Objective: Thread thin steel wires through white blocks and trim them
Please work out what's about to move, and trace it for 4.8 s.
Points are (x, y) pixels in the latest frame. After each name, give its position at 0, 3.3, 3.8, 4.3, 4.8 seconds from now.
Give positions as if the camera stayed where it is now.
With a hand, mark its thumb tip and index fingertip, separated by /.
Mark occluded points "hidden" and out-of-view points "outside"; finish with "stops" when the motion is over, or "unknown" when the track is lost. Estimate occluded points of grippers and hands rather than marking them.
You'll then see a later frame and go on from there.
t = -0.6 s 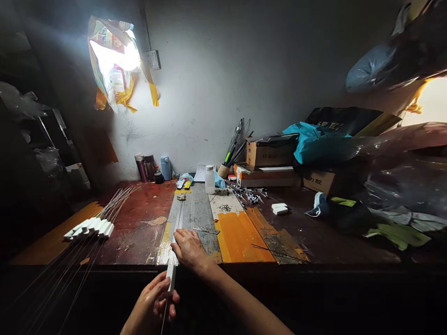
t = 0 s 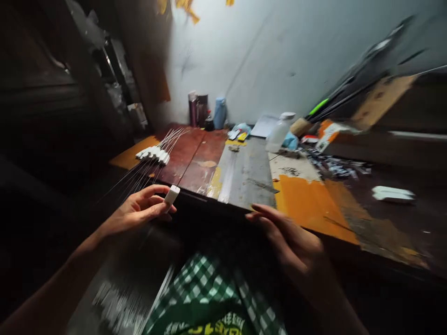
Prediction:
white rectangular block: (172, 195) (202, 171) stops
thin steel wire: (183, 175) (202, 184) stops
white rectangular block: hidden hidden outside (350, 270) (370, 301)
thin steel wire: hidden outside outside (442, 300) (361, 273)
right hand: (260, 221)/(253, 205) outside outside (351, 329)/(331, 305) outside/(344, 325)

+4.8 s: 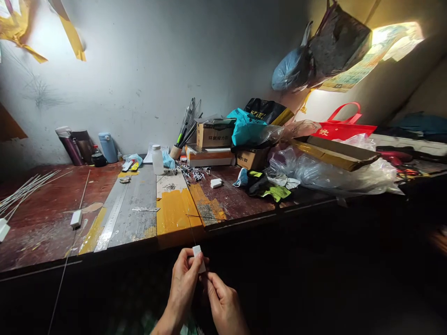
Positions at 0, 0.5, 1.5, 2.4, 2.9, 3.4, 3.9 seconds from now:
white rectangular block: (199, 258) (200, 259) (182, 266) (187, 268) (184, 250) (197, 255) (186, 251)
thin steel wire: (196, 242) (198, 243) (178, 251) (183, 252) (190, 265) (202, 274) (182, 237)
left hand: (204, 253)/(202, 259) (204, 251)/(202, 259) (186, 258)/(183, 266) (189, 257)/(187, 266) (188, 243)/(186, 250) (201, 247)/(196, 255) (191, 243)/(187, 251)
right hand: (206, 277)/(199, 286) (205, 280)/(201, 285) (190, 283)/(188, 300) (195, 292)/(194, 306) unknown

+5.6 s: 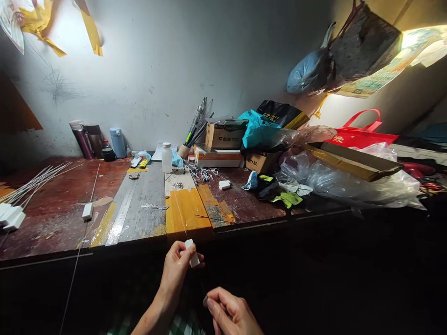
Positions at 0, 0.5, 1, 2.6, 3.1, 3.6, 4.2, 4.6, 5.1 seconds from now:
white rectangular block: (192, 252) (191, 247) (193, 248) (193, 252) (265, 286) (234, 272) (212, 263) (200, 249) (191, 244)
thin steel wire: (196, 264) (196, 262) (197, 262) (200, 271) (321, 279) (253, 259) (211, 247) (198, 235) (193, 254)
left hand: (198, 244)/(191, 253) (197, 238)/(191, 248) (201, 241)/(194, 250) (197, 244)/(194, 251) (261, 296)/(268, 283) outside (217, 270)/(215, 277) (204, 252)/(203, 260) (195, 245)/(195, 254)

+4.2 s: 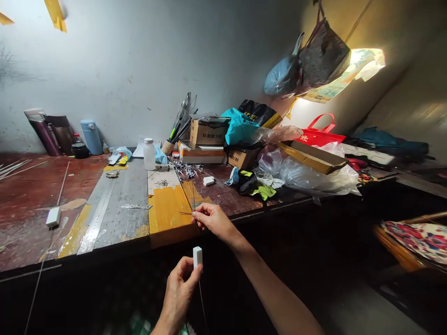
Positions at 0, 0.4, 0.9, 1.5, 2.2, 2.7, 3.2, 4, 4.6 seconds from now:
white rectangular block: (198, 258) (185, 246) (176, 242) (167, 247) (188, 242) (181, 244) (178, 239) (164, 244) (178, 246)
thin steel wire: (196, 242) (183, 232) (178, 251) (171, 258) (191, 254) (184, 254) (181, 253) (169, 259) (182, 257)
left hand: (202, 264)/(201, 271) (190, 248)/(188, 256) (180, 242)/(181, 251) (173, 246)/(172, 256) (195, 241)/(192, 250) (187, 243)/(186, 252) (184, 240)/(184, 249) (171, 244)/(169, 255) (182, 247)/(183, 254)
right hand: (193, 213)/(194, 217) (178, 196)/(183, 195) (184, 266)/(187, 267) (183, 275)/(178, 289) (199, 276)/(199, 284) (195, 280)/(194, 291) (195, 287)/(193, 300) (175, 276)/(175, 281) (192, 277)/(190, 286)

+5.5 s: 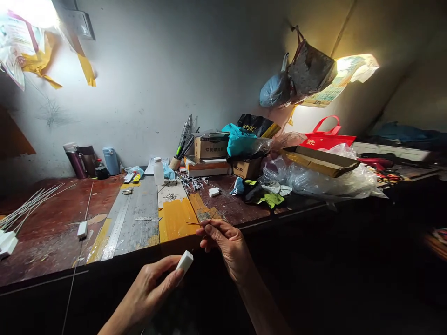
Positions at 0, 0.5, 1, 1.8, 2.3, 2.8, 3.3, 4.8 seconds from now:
white rectangular block: (184, 263) (182, 269) (171, 260) (167, 252) (132, 264) (94, 277) (101, 270) (212, 287)
thin steel wire: (197, 241) (193, 248) (177, 243) (172, 237) (116, 239) (106, 245) (109, 244) (185, 274)
left hand: (183, 273)/(192, 264) (181, 279)/(187, 267) (172, 262)/(176, 269) (167, 253)/(172, 263) (118, 238)/(119, 250) (95, 272)/(98, 288) (102, 267)/(105, 280) (142, 250)/(145, 244)
right hand: (206, 225)/(201, 224) (200, 226)/(201, 232) (184, 212)/(184, 214) (175, 212)/(181, 213) (155, 199)/(154, 204) (115, 241)/(111, 237) (111, 243)/(108, 244) (239, 300)/(227, 297)

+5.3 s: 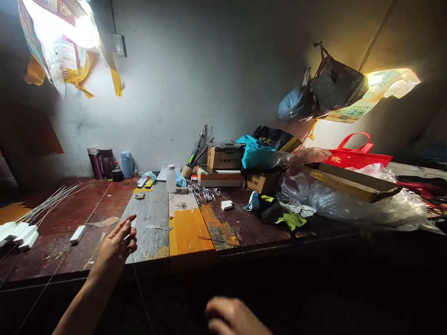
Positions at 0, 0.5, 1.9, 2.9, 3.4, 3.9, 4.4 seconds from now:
thin steel wire: (138, 284) hidden (153, 258) (154, 259) (155, 260) (158, 261) (159, 282)
left hand: (135, 222)/(136, 216) (134, 246)/(137, 246) (152, 259)/(162, 257) (155, 260)/(163, 259) (156, 261)/(164, 260) (158, 262)/(166, 264) (163, 260)/(170, 260)

